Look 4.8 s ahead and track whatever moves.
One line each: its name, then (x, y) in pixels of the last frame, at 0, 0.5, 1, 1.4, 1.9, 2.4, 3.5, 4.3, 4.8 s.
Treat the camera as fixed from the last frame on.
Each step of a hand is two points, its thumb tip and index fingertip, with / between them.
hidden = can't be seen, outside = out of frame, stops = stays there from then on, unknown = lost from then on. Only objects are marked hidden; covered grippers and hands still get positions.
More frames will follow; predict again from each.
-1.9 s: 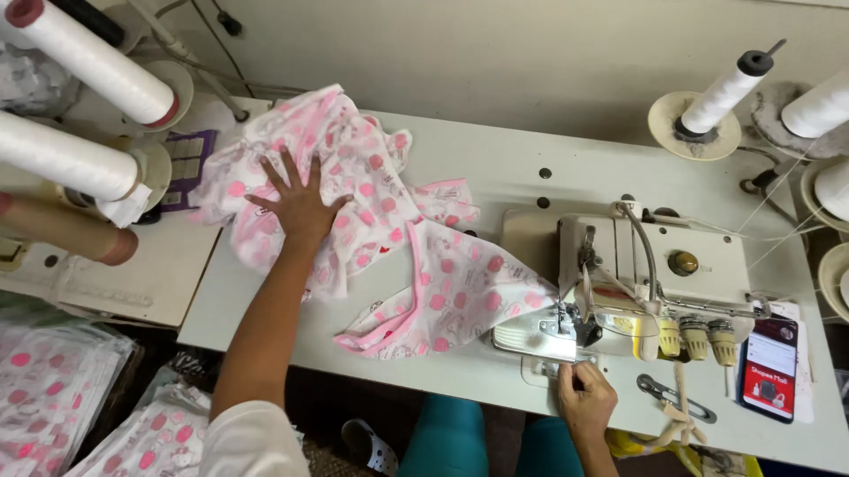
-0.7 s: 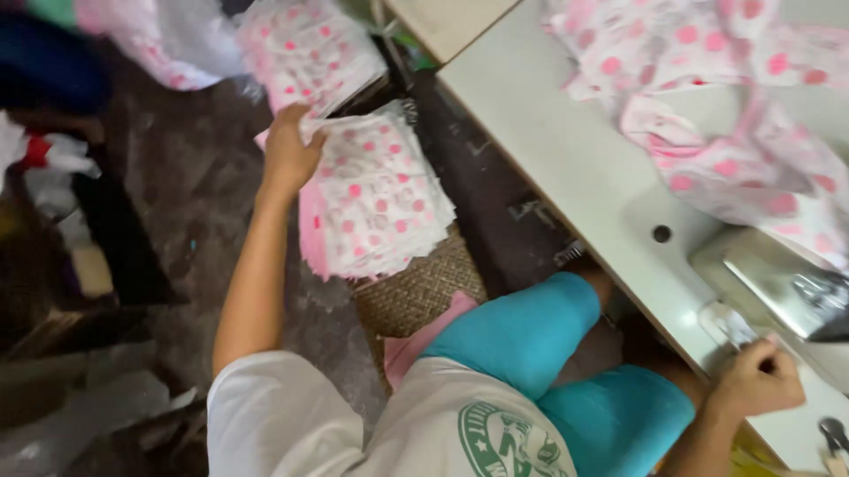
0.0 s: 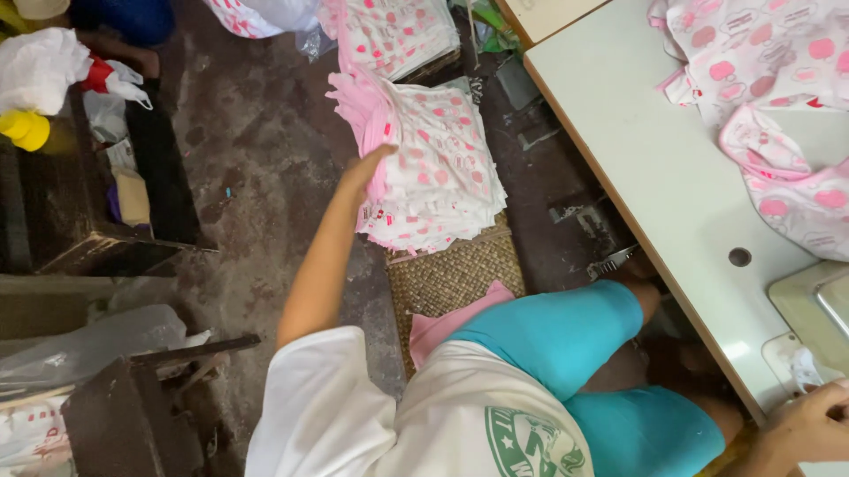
stack of pink-print fabric pieces: (418, 148) (417, 163) (417, 160) (417, 160) (415, 157) (451, 73) (562, 340) (557, 356) (557, 356)
pink-trimmed printed garment piece: hidden hidden hidden hidden hidden hidden (583, 339) (593, 347) (624, 361)
left hand: (399, 148)/(372, 155) (381, 196)/(345, 205) (385, 195)/(342, 204) (383, 178)/(377, 181) (420, 158)/(390, 170) (441, 24)/(408, 25) (568, 336)/(547, 287) (582, 382)/(600, 374) (658, 377)/(661, 377)
right hand: outside/(810, 387) (848, 387)/(813, 386) (843, 385)/(808, 387) (839, 387)/(803, 410) (838, 398)/(807, 433) (839, 400)/(806, 432) (597, 406)/(646, 412) (677, 347)/(696, 349) (703, 359)/(706, 364)

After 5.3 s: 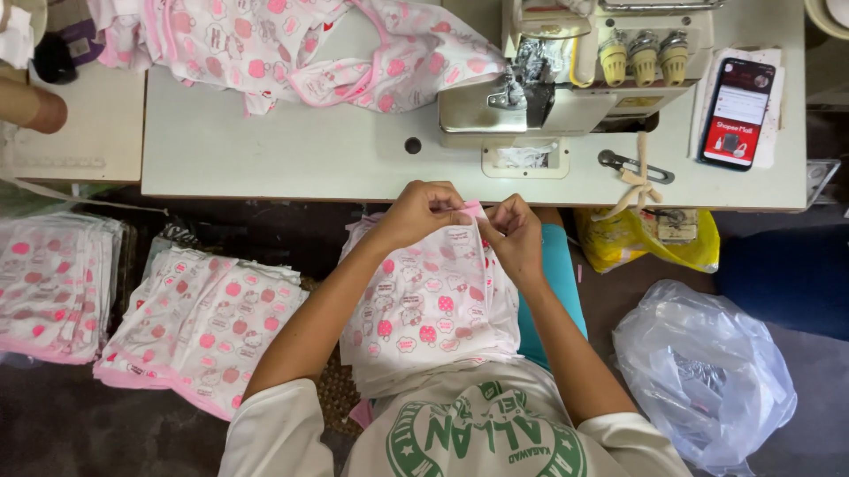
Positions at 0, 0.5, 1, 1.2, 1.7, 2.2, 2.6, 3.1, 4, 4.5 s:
pink-trimmed printed garment piece: (435, 281) (440, 270) (381, 293) (437, 265) (475, 238) (456, 185) (449, 139) (471, 143) (421, 120) (430, 62)
left hand: (472, 223)/(467, 214) (444, 187)/(442, 184) (284, 199)/(275, 190) (323, 184)/(316, 180) (383, 180)/(375, 169) (486, 75)/(483, 57) (511, 121)/(511, 98) (483, 82)/(488, 74) (501, 142)/(491, 111) (490, 66)/(483, 19)
right hand: (474, 223)/(495, 221) (472, 283)/(475, 289) (477, 292)/(488, 278) (525, 257)/(529, 258) (574, 256)/(583, 250) (523, 193)/(541, 176) (514, 161)/(513, 162) (509, 165)/(509, 168) (490, 214)/(491, 214) (511, 140)/(512, 152)

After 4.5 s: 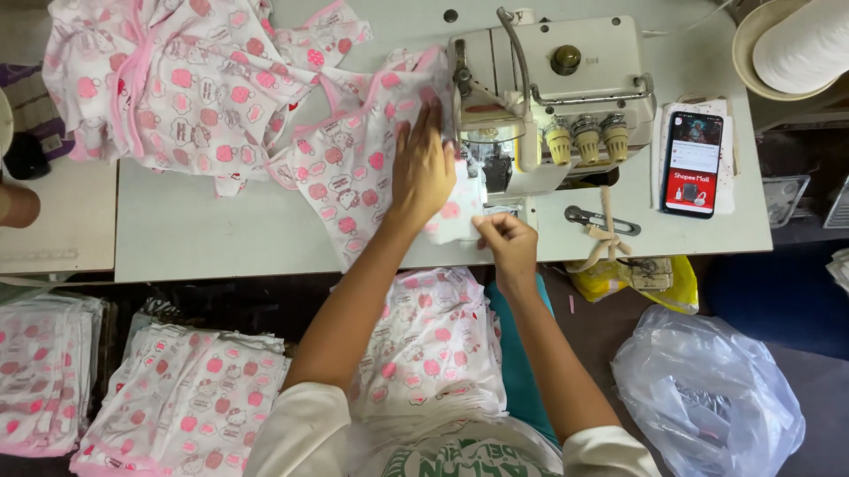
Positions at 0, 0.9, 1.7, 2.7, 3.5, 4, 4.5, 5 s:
pink-trimmed printed garment piece: (385, 159) (367, 108) (373, 115) stops
pink-trimmed printed garment piece: hidden (411, 342) (417, 330) (424, 354) (400, 348) (345, 438) (331, 380) (410, 358)
left hand: (449, 146)/(437, 106) (283, 120)/(252, 104) (441, 370)/(442, 362) (457, 303)/(453, 295) (401, 247)/(398, 251) (281, 412)/(270, 399) (221, 348)/(212, 340) (302, 308)/(290, 305)
right hand: (475, 217)/(477, 228) (484, 336)/(491, 347) (481, 280)/(483, 276) (468, 296)/(477, 290) (444, 384)/(458, 389) (424, 457)/(471, 445) (441, 387)/(435, 378) (524, 369)/(539, 381)

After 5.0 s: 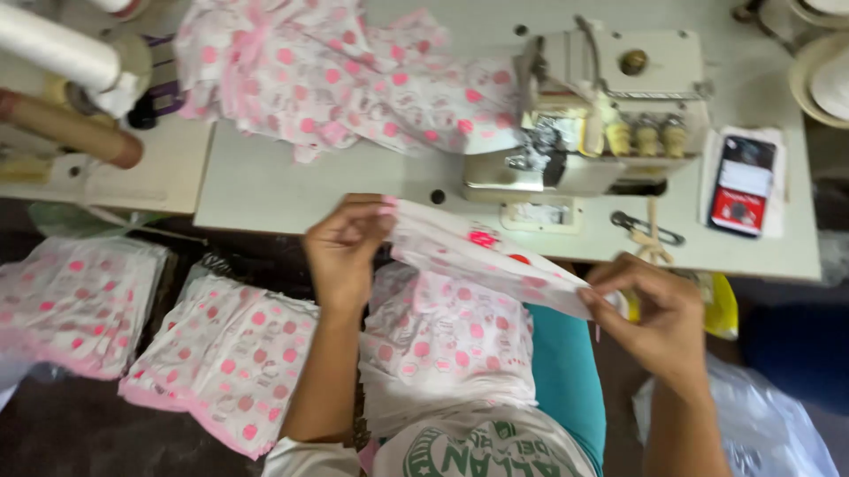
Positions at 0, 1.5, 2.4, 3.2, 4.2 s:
pink-trimmed printed garment piece: (484, 265) (486, 215) (451, 189) (452, 186) (457, 191)
left hand: (395, 217)/(387, 212) (542, 180)/(540, 163) (487, 180)/(486, 146) (510, 269)/(517, 262) (525, 287)/(525, 271)
right hand: (581, 293)/(594, 304) (552, 209)/(550, 208) (506, 251)/(507, 251) (507, 271)/(505, 263) (522, 269)/(519, 275)

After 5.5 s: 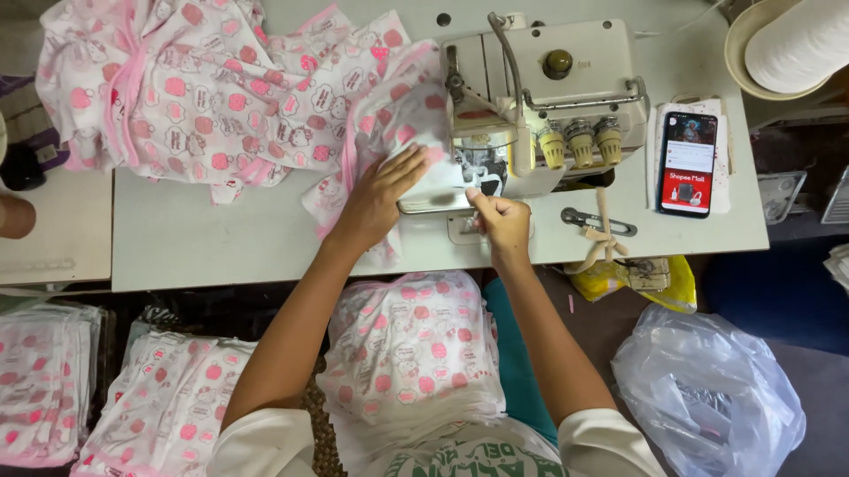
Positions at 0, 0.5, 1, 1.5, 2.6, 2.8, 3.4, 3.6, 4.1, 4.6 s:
pink-trimmed printed garment piece: (391, 139) (372, 141) (364, 141) stops
pink-trimmed printed garment piece: (414, 338) (414, 338) (414, 338) (424, 340) (413, 335) (412, 333) (426, 353) (422, 353) (420, 335) (369, 400)
left hand: (394, 192)/(430, 163) (392, 188)/(386, 178) (369, 226)/(366, 232) (462, 300)/(462, 300) (455, 371)/(456, 366) (454, 369)/(459, 366) (451, 306)/(449, 299) (453, 297)/(455, 288) (437, 259)/(432, 255) (258, 403)/(248, 390)
right hand: (469, 193)/(476, 226) (536, 280)/(540, 310) (464, 393)/(450, 369) (503, 424)/(485, 412) (468, 271)/(480, 247) (462, 270)/(479, 249) (466, 302)/(472, 293) (464, 303)/(472, 298) (464, 356)/(471, 360) (465, 436)/(462, 421)

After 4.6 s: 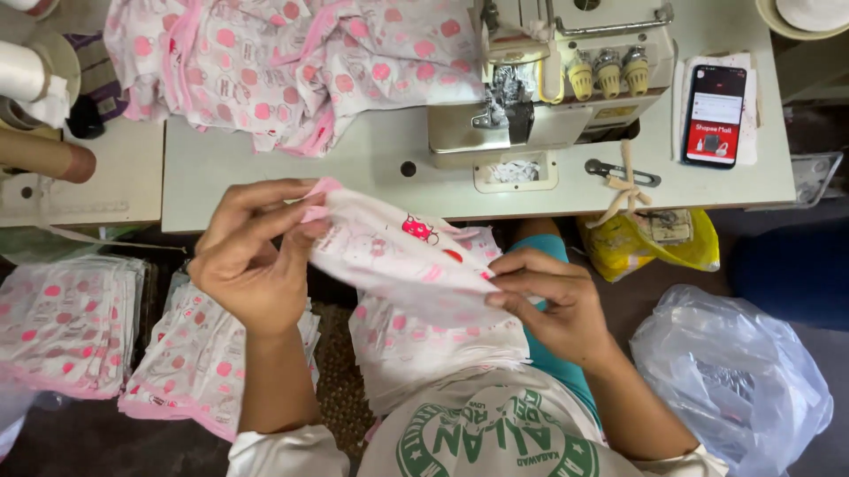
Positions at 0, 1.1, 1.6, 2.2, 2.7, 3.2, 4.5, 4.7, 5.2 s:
pink-trimmed printed garment piece: (405, 258) (443, 225) (447, 158) (437, 161) (456, 146) (441, 153) (413, 58) (406, 57) (360, 16)
left hand: (319, 214)/(310, 204) (371, 193)/(366, 190) (470, 95)/(465, 83) (488, 138)/(493, 130) (502, 126)/(498, 111) (435, 141)/(414, 121) (467, 31)/outside (438, 19)/outside (270, 24)/outside
right hand: (489, 300)/(487, 288) (553, 272)/(562, 266) (493, 184)/(515, 165) (502, 178)/(499, 179) (521, 150)/(518, 150) (490, 158)/(490, 160) (494, 127)/(509, 157) (500, 140)/(518, 170) (550, 245)/(556, 266)

